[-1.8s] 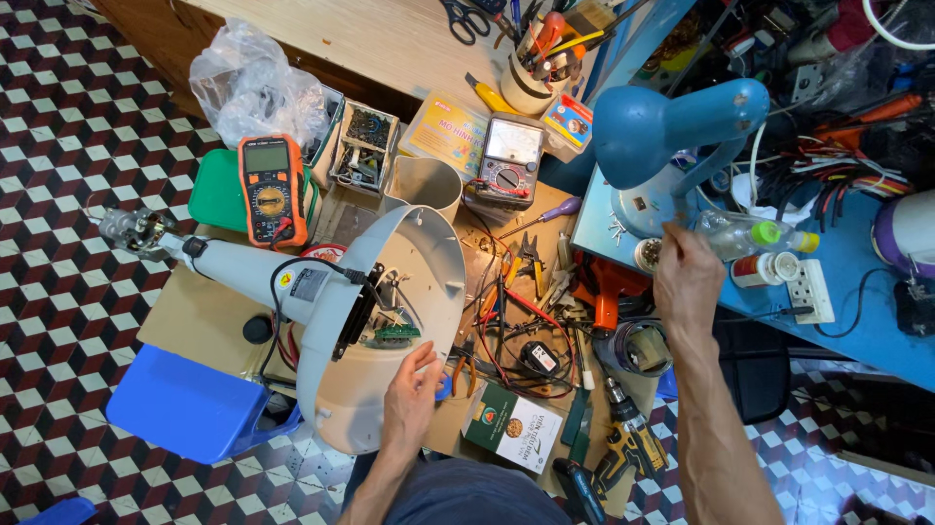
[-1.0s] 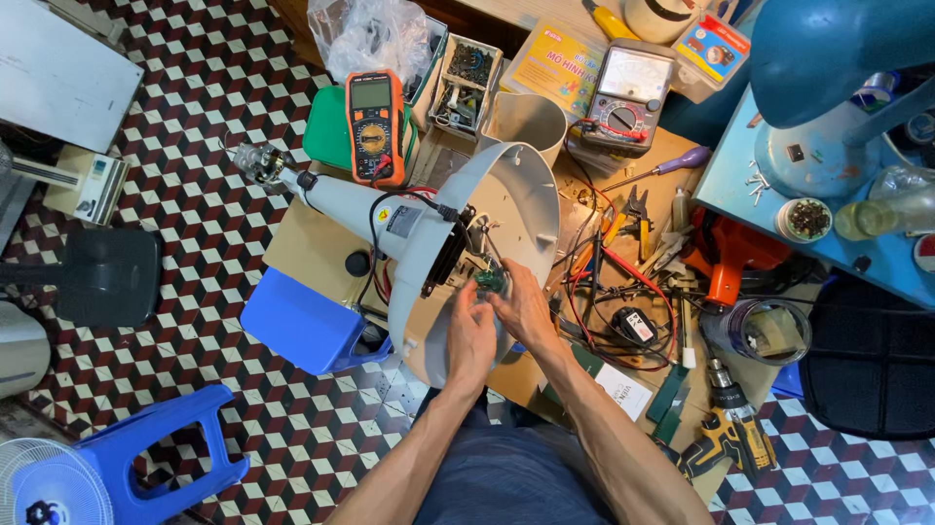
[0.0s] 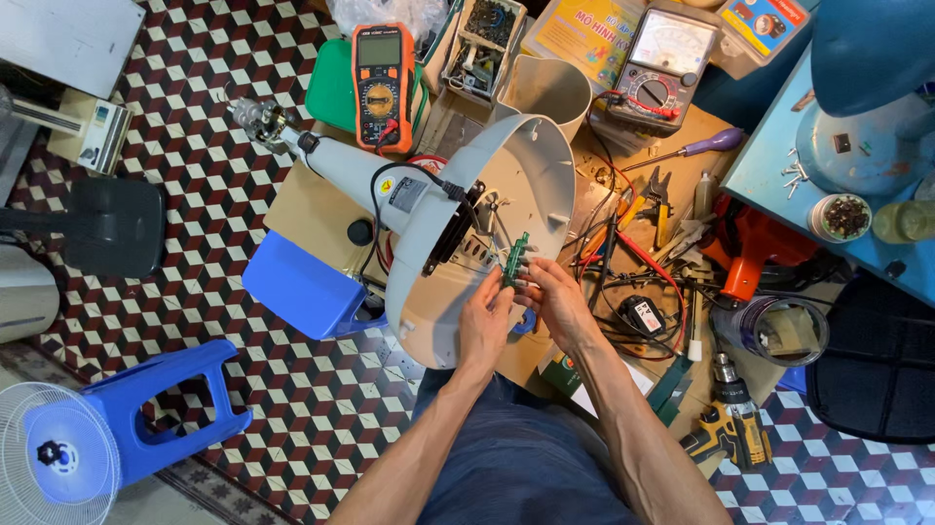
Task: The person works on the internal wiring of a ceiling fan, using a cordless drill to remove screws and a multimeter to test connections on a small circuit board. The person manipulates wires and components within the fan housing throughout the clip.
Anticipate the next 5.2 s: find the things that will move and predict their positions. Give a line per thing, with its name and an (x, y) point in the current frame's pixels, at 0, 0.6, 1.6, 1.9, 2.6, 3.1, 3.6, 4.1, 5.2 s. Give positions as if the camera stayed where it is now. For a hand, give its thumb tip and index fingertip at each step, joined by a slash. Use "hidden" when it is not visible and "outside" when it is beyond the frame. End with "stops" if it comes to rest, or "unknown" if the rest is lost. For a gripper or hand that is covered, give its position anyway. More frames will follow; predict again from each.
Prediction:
left hand: (509, 293)/(497, 270) (500, 288)/(492, 275) (509, 290)/(506, 277) (507, 289)/(507, 278) (505, 292)/(503, 278) (504, 273)/(508, 282) (502, 271)/(514, 280) (500, 271)/(510, 279) (500, 275)/(506, 280)
right hand: (533, 267)/(524, 265) (529, 275)/(520, 283) (532, 285)/(521, 284) (533, 283)/(521, 284) (537, 265)/(530, 265) (533, 268)/(528, 269) (535, 267)/(526, 266) (534, 265)/(531, 268) (534, 256)/(530, 258)

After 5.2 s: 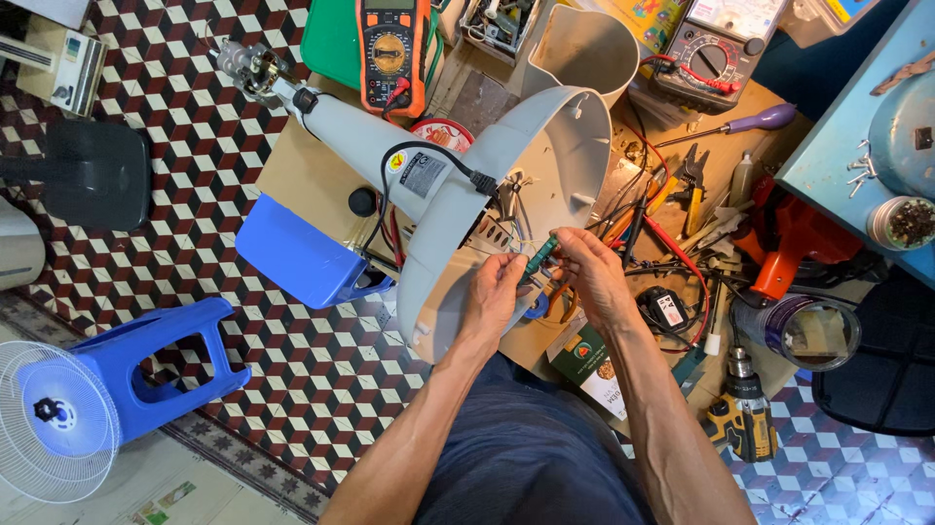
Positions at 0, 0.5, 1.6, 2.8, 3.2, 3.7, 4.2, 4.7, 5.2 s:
small green circuit board: (539, 257) (546, 251) (518, 267) (529, 265) (530, 265) (531, 265) (540, 260) (548, 258) (540, 265)
left hand: (521, 257)/(526, 261) (527, 272)/(525, 262) (498, 265)/(510, 253) (495, 265)/(510, 254) (505, 272)/(508, 259) (515, 278)/(519, 260) (526, 255)/(523, 258) stops
right hand: (560, 239)/(555, 240) (544, 263)/(551, 249) (537, 295)/(546, 264) (556, 273)/(553, 255) (556, 260)/(543, 256) (548, 252)/(546, 247) (561, 247)/(564, 237) (547, 260)/(545, 253) (552, 256)/(551, 260)

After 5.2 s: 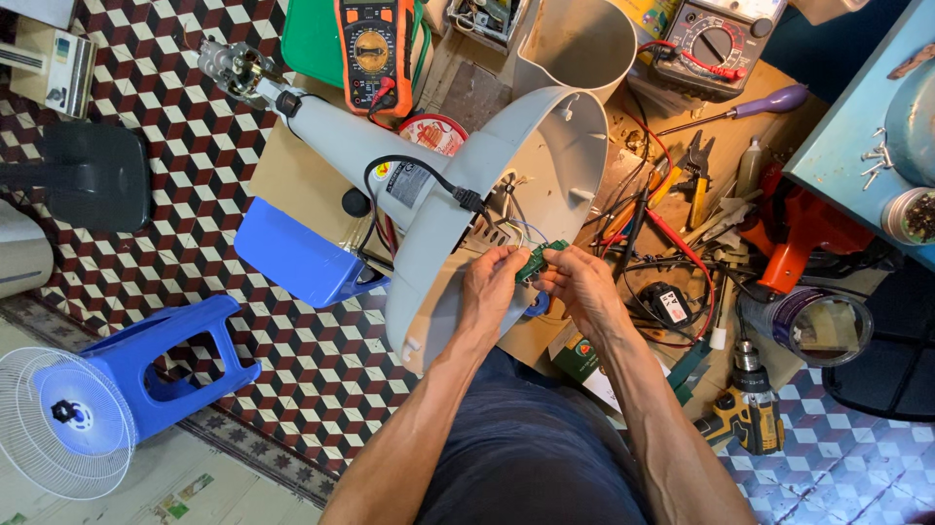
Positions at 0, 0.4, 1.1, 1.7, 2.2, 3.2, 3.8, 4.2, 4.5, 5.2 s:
small green circuit board: (538, 261) (536, 262) (546, 249) (551, 244) (543, 250) (531, 255) stops
left hand: (524, 251)/(524, 255) (525, 253)/(525, 258) (525, 249)/(527, 252) (522, 250)/(523, 246) (521, 262)/(522, 252) (544, 280)/(525, 252) (519, 270)/(508, 261) (530, 274)/(528, 270) stops
right hand: (549, 252)/(549, 256) (552, 250)/(552, 255) (551, 255)/(547, 236) (549, 255)/(551, 234) (555, 248)/(552, 234) (564, 251)/(548, 259) (569, 238)/(547, 255) (572, 239)/(550, 252) (571, 237)/(548, 248) (563, 241)/(545, 239)

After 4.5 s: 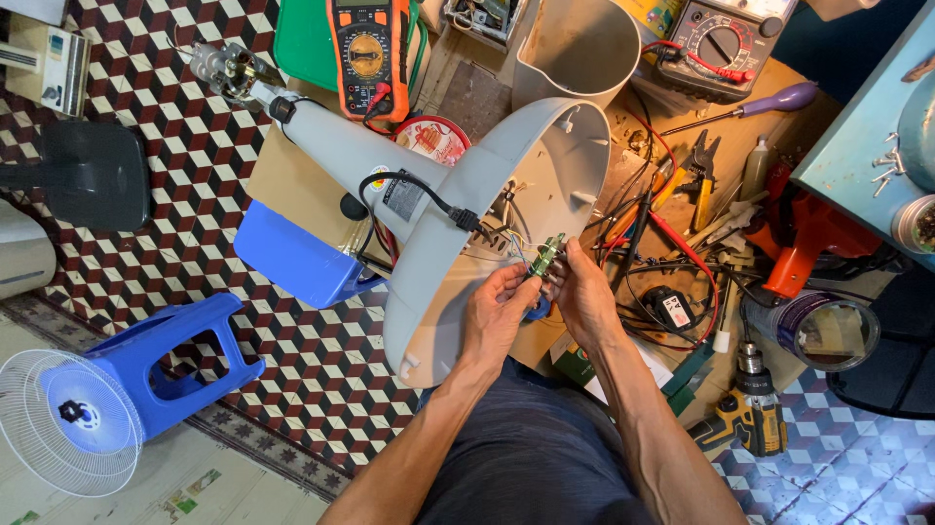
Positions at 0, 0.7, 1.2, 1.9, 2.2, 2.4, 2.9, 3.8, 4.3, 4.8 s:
small green circuit board: (545, 257) (538, 258) (538, 259) (546, 245) (547, 242) (546, 241) (545, 242) (542, 246) (543, 244) (547, 238)
left hand: (537, 280)/(531, 267) (537, 285)/(521, 263) (535, 283)/(523, 264) (538, 259)/(531, 255) (536, 257)/(531, 259) (533, 253)/(531, 258) (531, 251)/(523, 259) (531, 251)/(522, 257) (534, 249)/(527, 249) (540, 247)/(535, 247)
right hand: (575, 241)/(550, 252) (566, 246)/(548, 243) (554, 267)/(553, 238) (546, 265)/(557, 238) stops

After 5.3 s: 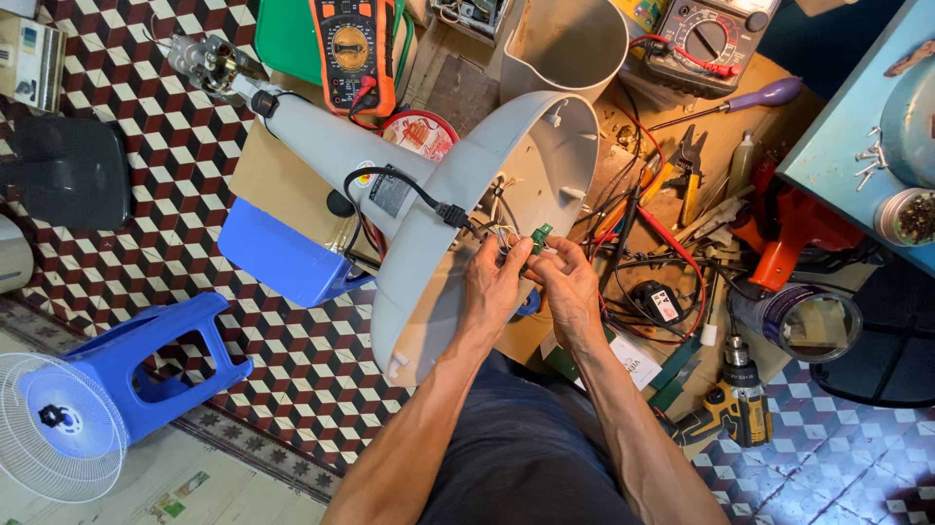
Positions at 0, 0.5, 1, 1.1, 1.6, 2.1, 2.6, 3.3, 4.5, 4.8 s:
small green circuit board: (538, 239) (541, 238) (531, 250) (532, 250) (532, 254) (539, 250) (533, 248) (526, 260) stops
left hand: (526, 241)/(523, 244) (526, 239)/(519, 245) (518, 236)/(523, 238) (519, 235)/(524, 237) (527, 238)/(530, 236) (529, 240)/(536, 234) (515, 276)/(529, 256) (513, 283)/(510, 260) (511, 265)/(515, 260) (510, 257)/(515, 258)
right hand: (534, 259)/(544, 240) (534, 258)/(552, 238) (557, 251)/(551, 237) (563, 246)/(552, 236) (568, 245)/(555, 238) (570, 242)/(555, 238) (567, 242)/(551, 238) (551, 238)/(540, 236) (554, 234)/(537, 232) (558, 231)/(540, 232)

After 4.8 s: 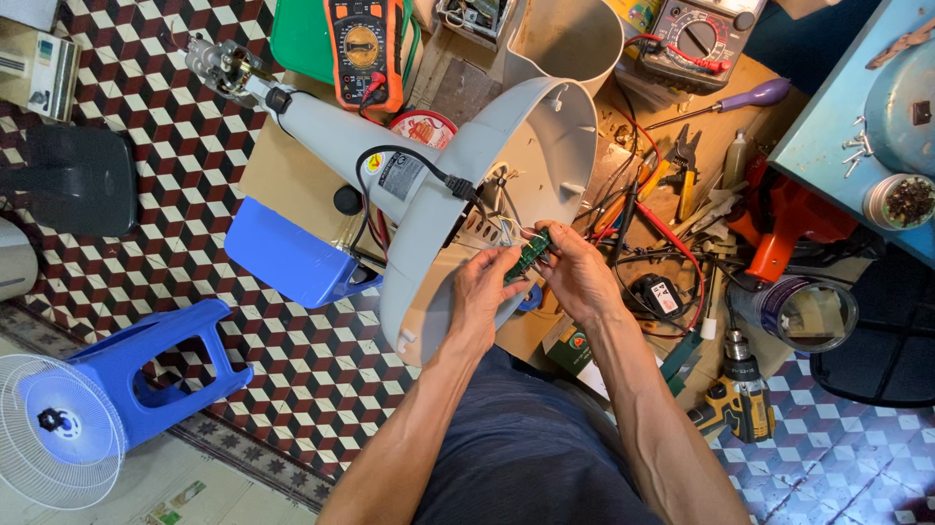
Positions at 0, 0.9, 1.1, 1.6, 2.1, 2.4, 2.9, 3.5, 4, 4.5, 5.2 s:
left hand: (512, 250)/(516, 253) (515, 274)/(496, 250) (524, 291)/(498, 260) (520, 288)/(498, 263) (526, 287)/(497, 263) (530, 286)/(498, 264) (524, 281)/(497, 264) (514, 274)/(505, 260) stops
right hand: (557, 225)/(540, 227) (556, 230)/(543, 227) (556, 237)/(542, 233) (557, 234)/(543, 235) (554, 238)/(542, 236) (558, 238)/(544, 236) (557, 240)/(546, 236) (555, 239)/(540, 232) (558, 237)/(542, 228) (557, 237)/(542, 229) (658, 232)/(666, 221)

